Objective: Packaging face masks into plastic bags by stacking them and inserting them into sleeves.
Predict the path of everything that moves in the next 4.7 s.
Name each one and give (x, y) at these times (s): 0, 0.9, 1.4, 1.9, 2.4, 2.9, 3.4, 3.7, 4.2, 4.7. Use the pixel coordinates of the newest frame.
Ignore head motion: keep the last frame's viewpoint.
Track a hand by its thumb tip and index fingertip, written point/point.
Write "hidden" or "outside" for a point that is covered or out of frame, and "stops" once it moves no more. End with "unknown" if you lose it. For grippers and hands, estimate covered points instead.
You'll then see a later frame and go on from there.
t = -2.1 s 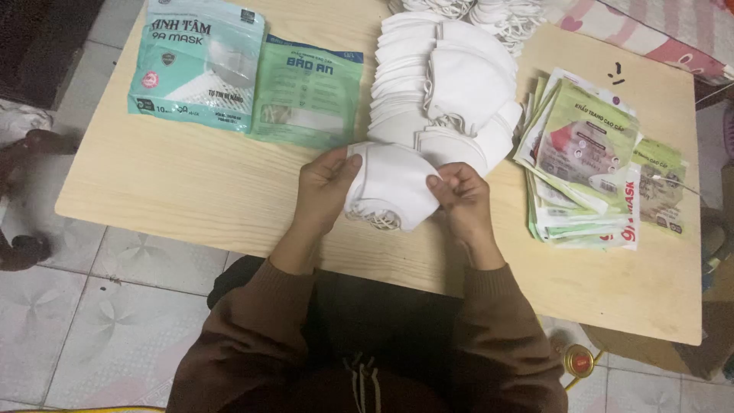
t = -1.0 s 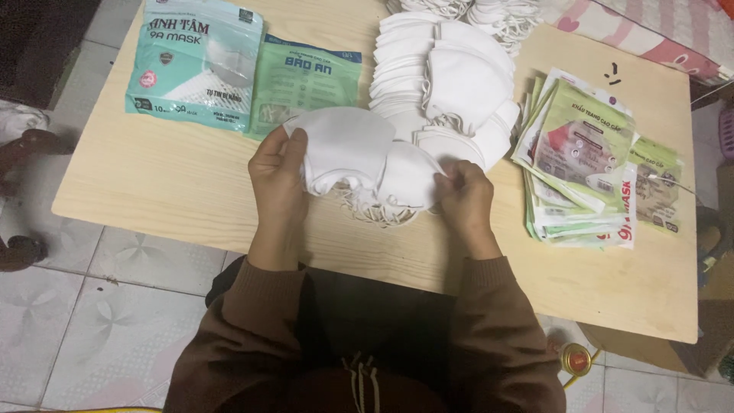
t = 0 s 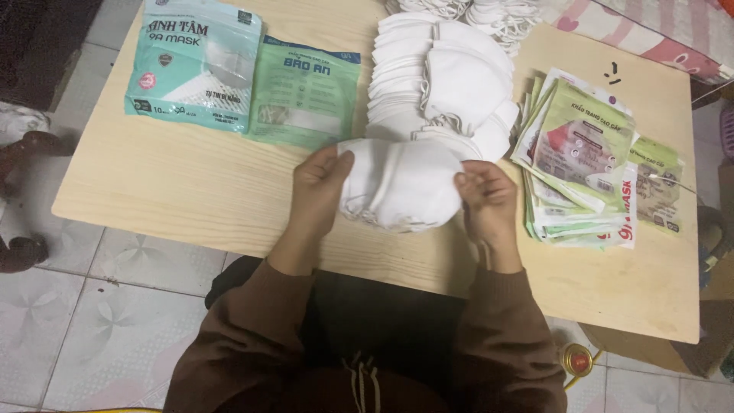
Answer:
stack of white face masks: (373, 181) (386, 185) (389, 186) (377, 176) (331, 141) (342, 146) (367, 166) (371, 168) (387, 185) (385, 186)
white face mask: hidden hidden hidden hidden hidden (430, 166) (443, 165) (469, 145) (400, 182) hidden
left hand: (350, 154)/(354, 148) (363, 159)/(366, 151) (359, 158)/(364, 150) (351, 156)/(352, 143) (292, 126)/(290, 112) (305, 130)/(302, 117) (334, 141)/(336, 132) (342, 145)/(342, 136) (364, 160)/(367, 151) (361, 154)/(369, 152)
right hand: (458, 174)/(463, 164) (423, 175)/(426, 170) (435, 172)/(437, 169) (433, 168)/(431, 166) (408, 187)/(418, 178) (460, 171)/(465, 163) (480, 167)/(478, 162) (507, 159)/(514, 157) (430, 176)/(433, 173) (421, 178)/(424, 175)

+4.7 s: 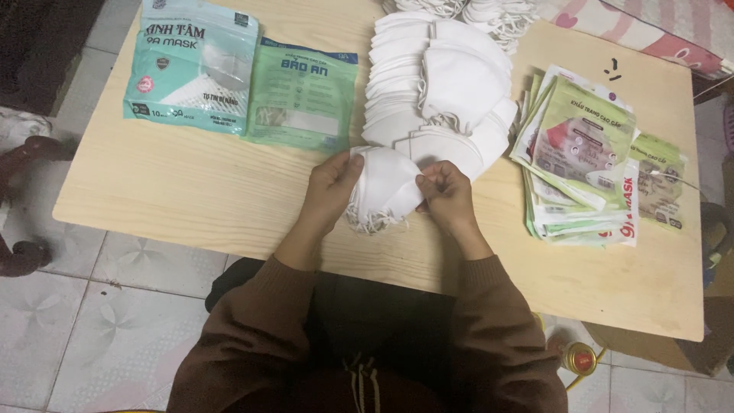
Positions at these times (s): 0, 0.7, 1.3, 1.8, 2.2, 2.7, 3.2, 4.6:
stack of white face masks: (383, 186) (332, 145) (371, 175) (390, 190) (394, 208) (420, 237) (426, 245) (412, 220)
white face mask: (442, 149) (439, 164) (435, 170) (406, 190) hidden hidden hidden hidden
left hand: (358, 154)/(366, 151) (298, 130)/(298, 117) (353, 156)/(353, 144) (366, 164)/(367, 154) (364, 179)/(351, 154) (385, 226)/(402, 206) (389, 225)/(405, 206) (400, 216)/(384, 188)
right hand: (419, 177)/(422, 174) (457, 173)/(475, 153) (460, 159)/(466, 157) (423, 178)/(427, 176) (413, 228)/(428, 185) (425, 259)/(430, 232) (417, 259)/(430, 230) (488, 221)/(477, 202)

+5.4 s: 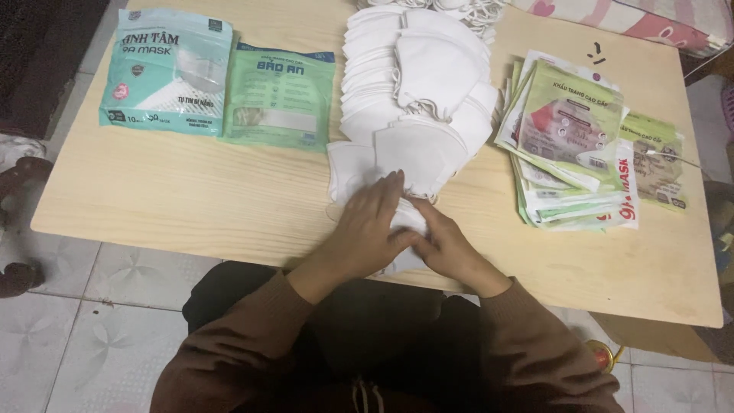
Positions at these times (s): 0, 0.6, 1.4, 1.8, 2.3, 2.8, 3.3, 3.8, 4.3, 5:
stack of white face masks: (404, 227) (412, 206) (398, 194) (367, 219) (369, 221) (372, 219) stops
left hand: (423, 240)/(402, 176) (391, 227)/(401, 168) (393, 207)/(377, 168) (337, 153)/(353, 168) (354, 158)/(375, 182) (352, 157)/(372, 178) (353, 157)/(370, 177) (352, 164)/(369, 182) stops
right hand: (405, 234)/(398, 195) (425, 220)/(436, 191) (422, 206)/(426, 184) (375, 245)/(377, 220) (391, 239)/(385, 214) (392, 229)/(382, 215) (386, 236)/(382, 214) (384, 238)/(385, 214) (387, 238)/(386, 210) (386, 242)/(390, 208)

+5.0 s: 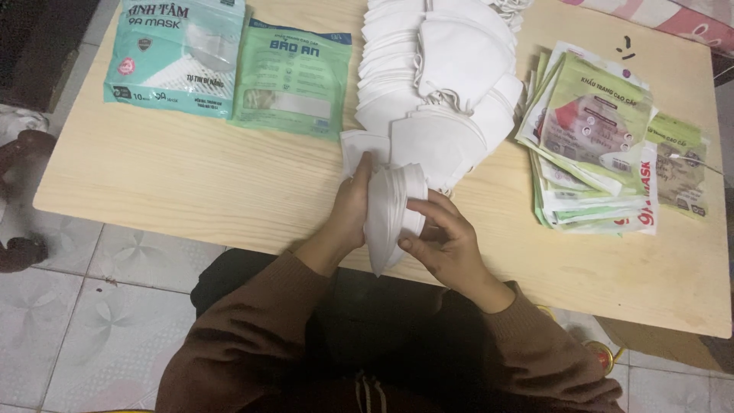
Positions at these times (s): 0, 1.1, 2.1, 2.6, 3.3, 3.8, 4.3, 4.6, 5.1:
stack of white face masks: (392, 213) (396, 218) (396, 218) (397, 219) (397, 221) (398, 224) (424, 210) (443, 201) (451, 221)
left hand: (369, 150)/(381, 171) (375, 147)/(378, 171) (377, 145)/(380, 171) (380, 145)/(369, 173) (380, 146)/(372, 172) (381, 153)/(390, 172) (402, 172)/(387, 150) (442, 258)/(445, 205) (420, 239)/(429, 232)
right hand: (402, 239)/(408, 204) (418, 222)/(424, 181) (412, 235)/(422, 189) (409, 232)/(409, 203) (419, 225)/(420, 192) (425, 223)/(423, 195) (459, 215)/(472, 187) (484, 213)/(505, 180) (465, 234)/(464, 208)

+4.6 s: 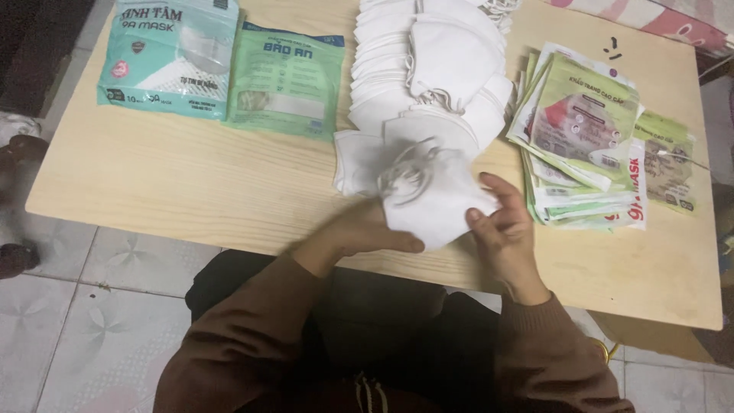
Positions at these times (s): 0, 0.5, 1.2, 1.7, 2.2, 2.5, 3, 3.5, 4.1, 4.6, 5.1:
stack of white face masks: (434, 198) (442, 219) (329, 104) (285, 91) (204, 78) (390, 168) (442, 210) (422, 215) (400, 207) (399, 214) (359, 224)
light green plastic mask bag: (583, 116) (583, 116) (585, 112) (584, 146) (330, 181) (313, 184) (313, 184) (324, 184) (322, 183) (328, 189) (368, 222)
left hand: (433, 254)/(435, 202) (413, 237)/(421, 230) (343, 147)/(333, 112) (311, 125)/(291, 89) (257, 103)/(209, 79) (402, 200)/(363, 163) (393, 195)/(371, 181) (387, 230)/(376, 195) (357, 205)/(356, 187) (370, 210)/(374, 188) (424, 269)/(426, 254)
right hand: (475, 210)/(494, 177) (457, 231)/(456, 206) (578, 182)/(569, 158) (559, 162)/(567, 127) (317, 180)/(305, 136) (494, 161)/(430, 154) (455, 215)/(459, 184) (431, 214)/(434, 177) (407, 208)/(410, 174) (392, 214)/(399, 194) (400, 210)/(404, 195)

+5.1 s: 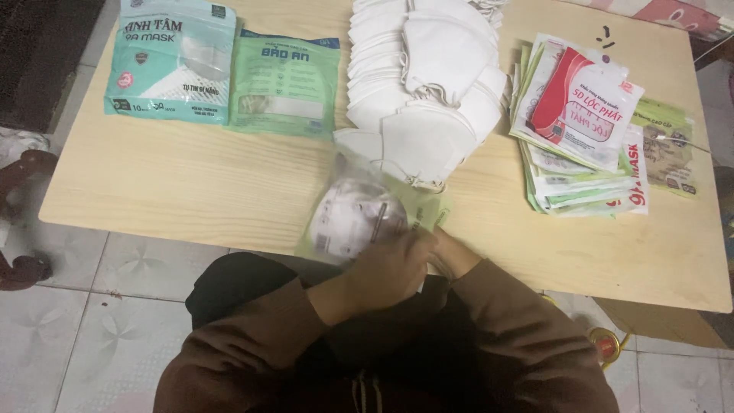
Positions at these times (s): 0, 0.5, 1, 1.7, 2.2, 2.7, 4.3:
stack of white face masks: (361, 220) (393, 267) (394, 233) (407, 222) (417, 207) (382, 167) (283, 72)
light green plastic mask bag: (369, 218) (397, 253) (408, 209) (410, 205) (429, 187) (383, 135) (283, 64)
left hand: (426, 259)/(427, 245) (401, 223)/(403, 199) (371, 170)/(383, 173) (388, 184)/(389, 169) (372, 173)/(373, 173) (347, 164)/(342, 146) (335, 131)/(327, 114)
right hand: (400, 205)/(404, 190) (421, 202)/(422, 188) (458, 173)/(456, 170) (441, 195)/(444, 178) (474, 164)/(479, 146) (391, 184)/(401, 160) (436, 141)/(446, 115)

